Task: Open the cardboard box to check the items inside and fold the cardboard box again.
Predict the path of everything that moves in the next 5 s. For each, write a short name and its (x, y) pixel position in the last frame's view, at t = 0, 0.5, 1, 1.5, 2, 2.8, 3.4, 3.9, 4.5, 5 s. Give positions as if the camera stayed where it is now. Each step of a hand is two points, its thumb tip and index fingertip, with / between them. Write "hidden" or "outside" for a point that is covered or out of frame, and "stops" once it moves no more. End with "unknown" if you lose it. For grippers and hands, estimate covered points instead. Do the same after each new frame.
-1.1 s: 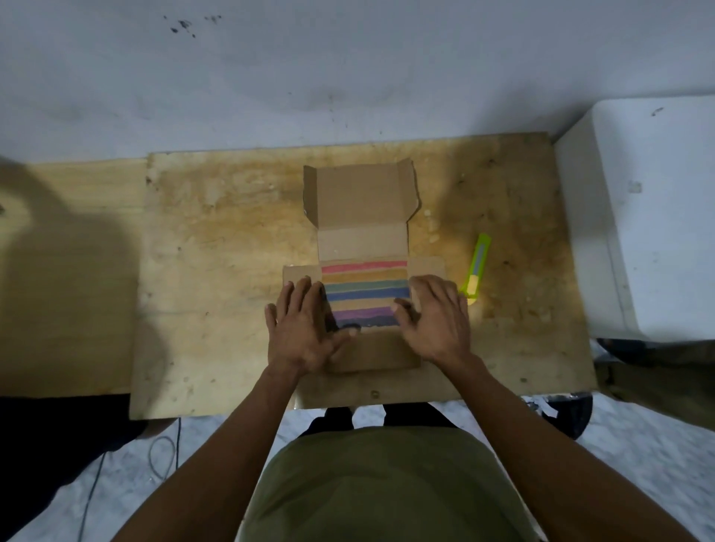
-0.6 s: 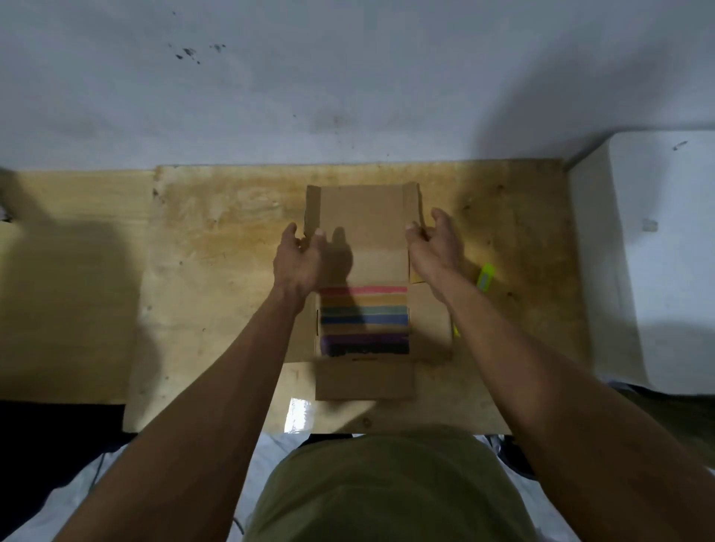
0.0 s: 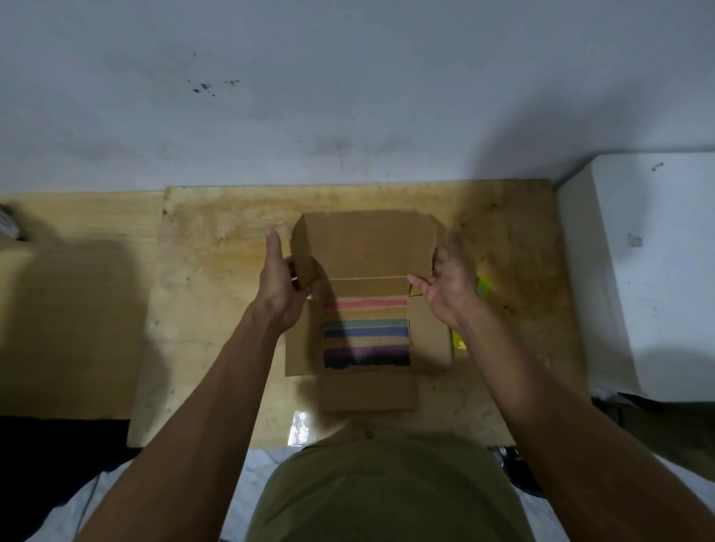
brown cardboard box: (366, 313) (364, 353) (365, 357) (366, 356) (364, 357) (365, 355) stops
left hand: (270, 229)/(319, 252) (306, 299)/(332, 323) (350, 367)/(348, 346) (340, 385)/(317, 338) (340, 388)/(292, 330) (351, 357)/(343, 329) (349, 344)/(341, 314) (350, 347)/(340, 313) (350, 348)/(330, 320) (350, 345)/(320, 304)
right hand: (451, 228)/(421, 238) (417, 320)/(401, 318) (385, 371)/(386, 342) (409, 366)/(407, 340) (414, 368)/(439, 324) (383, 353)/(382, 338) (384, 345)/(391, 315) (384, 343)/(392, 313) (383, 339)/(404, 316) (380, 342)/(413, 310)

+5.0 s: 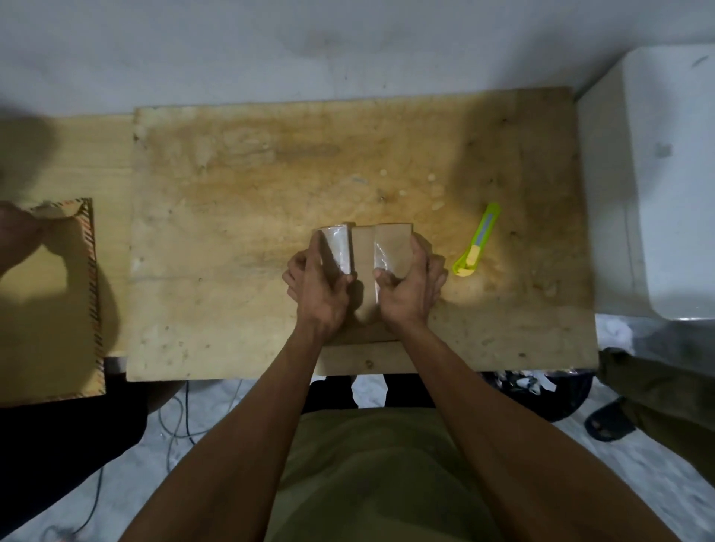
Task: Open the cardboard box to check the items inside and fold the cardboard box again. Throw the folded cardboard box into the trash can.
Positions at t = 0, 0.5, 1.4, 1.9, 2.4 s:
brown cardboard box: (366, 282) (371, 292) (508, 476) (573, 484) (557, 403)
left hand: (347, 275)/(314, 232) (368, 278)/(320, 228) (532, 463)/(530, 410) (589, 469)/(563, 450) (563, 386)/(551, 384)
right hand: (379, 272)/(415, 237) (388, 274)/(433, 250) (547, 494)/(565, 492) (597, 491)/(602, 486) (577, 413)/(567, 419)

